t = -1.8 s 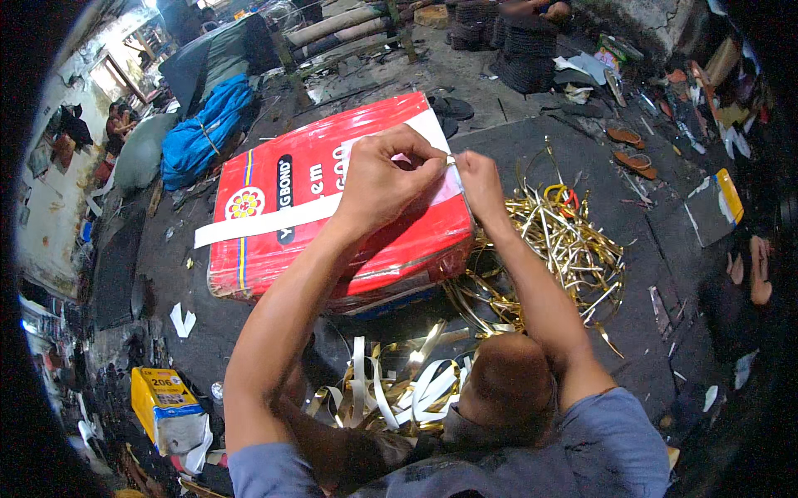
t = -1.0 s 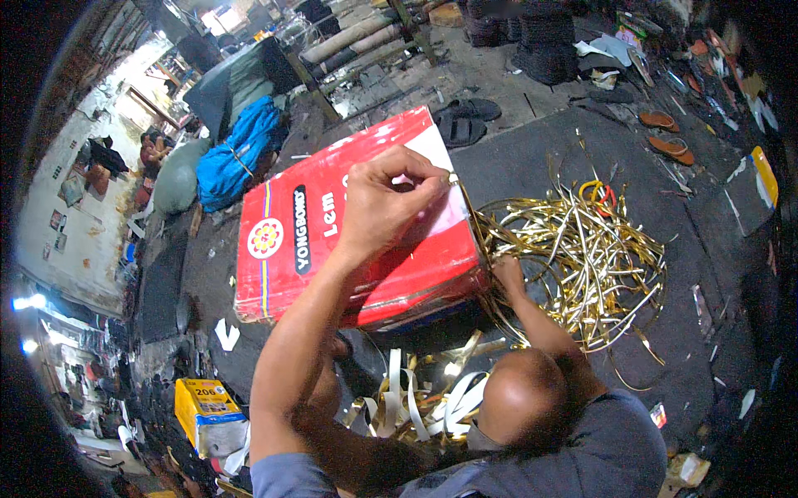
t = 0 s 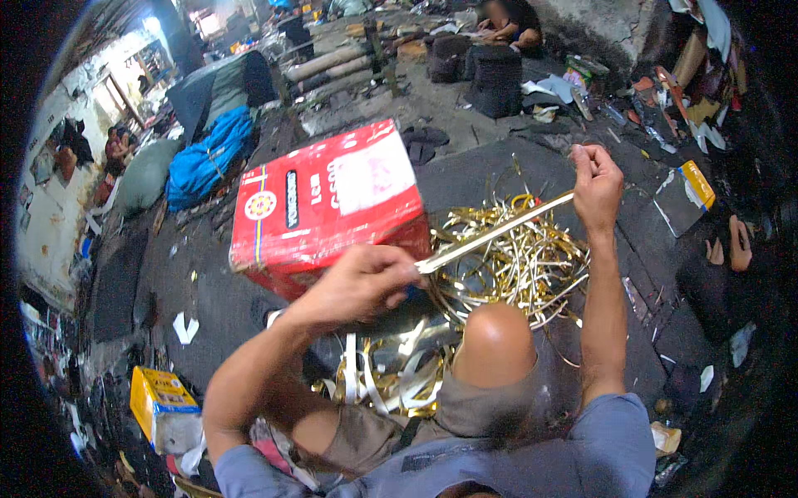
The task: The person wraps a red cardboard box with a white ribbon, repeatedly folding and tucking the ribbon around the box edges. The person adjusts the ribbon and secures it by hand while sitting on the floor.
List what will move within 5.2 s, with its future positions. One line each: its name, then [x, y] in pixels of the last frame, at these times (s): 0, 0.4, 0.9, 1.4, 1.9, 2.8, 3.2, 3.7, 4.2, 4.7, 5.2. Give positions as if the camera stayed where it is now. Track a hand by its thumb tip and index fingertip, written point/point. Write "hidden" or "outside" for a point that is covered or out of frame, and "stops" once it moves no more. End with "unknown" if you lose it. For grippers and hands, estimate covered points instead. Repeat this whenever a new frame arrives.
white and gold ribbon strip: [496, 233] [456, 251] [442, 284] [445, 272] [431, 295] [414, 228] [405, 177] [409, 171] hidden hidden hidden
left hand: [417, 269]/[417, 288] [335, 294]/[336, 300] [448, 260]/[419, 221] [431, 259]/[416, 212] [422, 291]/[427, 236] [397, 240]/[391, 226] [394, 183]/[394, 162] [397, 183]/[398, 176] [401, 194]/[405, 165] [401, 192]/[396, 153] [396, 345]/[380, 319]
right hand: [574, 147]/[574, 155] [577, 180]/[583, 184] [450, 247]/[442, 259] [458, 255]/[453, 256] [439, 281]/[446, 273] [419, 218]/[426, 238] [403, 166]/[422, 178] [409, 166]/[412, 177] [425, 156]/[430, 169] [463, 227]/[482, 204] [381, 343]/[379, 341]

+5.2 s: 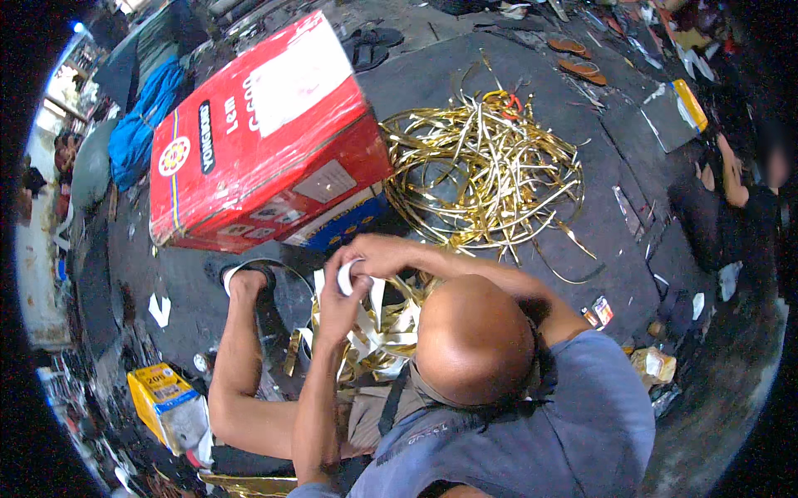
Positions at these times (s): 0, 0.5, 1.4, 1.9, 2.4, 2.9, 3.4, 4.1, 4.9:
white and gold ribbon strip: [347, 278] [264, 163] [226, 136] [246, 113] [252, 105] [232, 137] [236, 140] [251, 144] [381, 124]
left hand: [368, 278]/[344, 249] [157, 242]/[159, 247] [332, 73]/[332, 69] [360, 60]/[353, 62] [353, 56]/[347, 63] [337, 63]/[334, 64] [341, 60]/[341, 68] [344, 62]/[345, 62] [338, 70]/[338, 69]
right hand: [351, 276]/[349, 274] [357, 114]/[355, 118] [345, 66]/[347, 58] [378, 50]/[371, 42] [399, 35]/[395, 28] [354, 44]/[367, 63] [368, 40]/[370, 60] [375, 88]/[378, 98] [408, 171]/[409, 172]

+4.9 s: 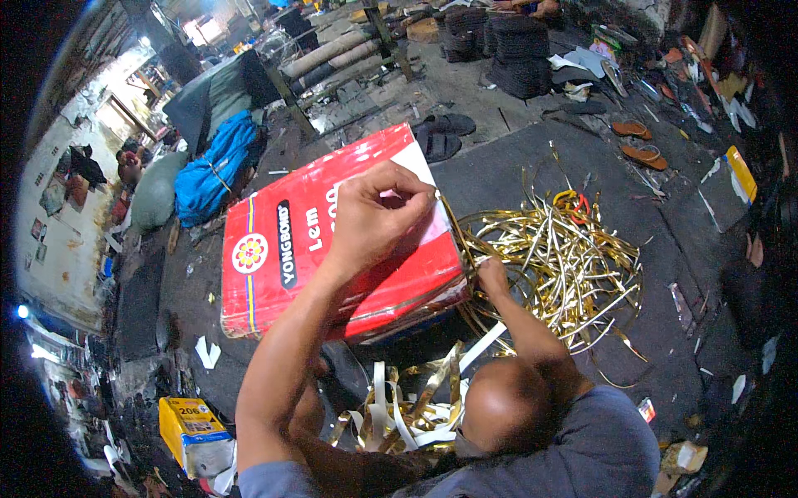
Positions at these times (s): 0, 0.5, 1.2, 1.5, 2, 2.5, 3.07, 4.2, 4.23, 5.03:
white and gold ribbon strip: [459, 232] [456, 242] [535, 279] hidden hidden hidden hidden hidden hidden hidden
white and gold ribbon strip: hidden hidden hidden [451, 356] [485, 363] [293, 259] [305, 236] [301, 245] [302, 245] [318, 234]
left hand: [426, 197]/[426, 195] [408, 205]/[414, 196] [489, 278]/[491, 252] [470, 376]/[458, 365] [490, 349]/[493, 331] [217, 303]/[215, 299] [417, 206]/[413, 194] [405, 210]/[403, 209] [406, 209]/[403, 207] [436, 184]/[433, 186]
right hand: [478, 270]/[479, 270] [491, 281]/[493, 283] [533, 269]/[533, 274] [631, 251]/[627, 251] [516, 359]/[489, 322] [424, 211]/[420, 204] [430, 197]/[429, 183] [415, 201]/[429, 188] [418, 199]/[430, 187] [461, 174]/[461, 193]

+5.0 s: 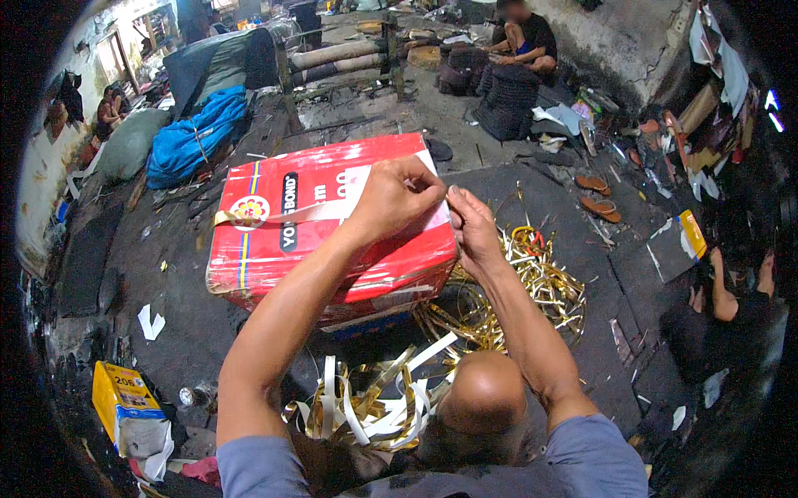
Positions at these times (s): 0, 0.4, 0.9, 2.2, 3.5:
white and gold ribbon strip: [318, 212] [315, 216] [316, 225] [434, 246] hidden
left hand: [436, 189]/[432, 191] [428, 193]/[425, 195] [425, 193]/[425, 193] [418, 203]/[431, 191] [403, 358]/[391, 346]
right hand: [456, 187]/[451, 202] [430, 155]/[441, 167] [434, 216]/[434, 227] [453, 292]/[453, 293] [554, 275]/[549, 282]

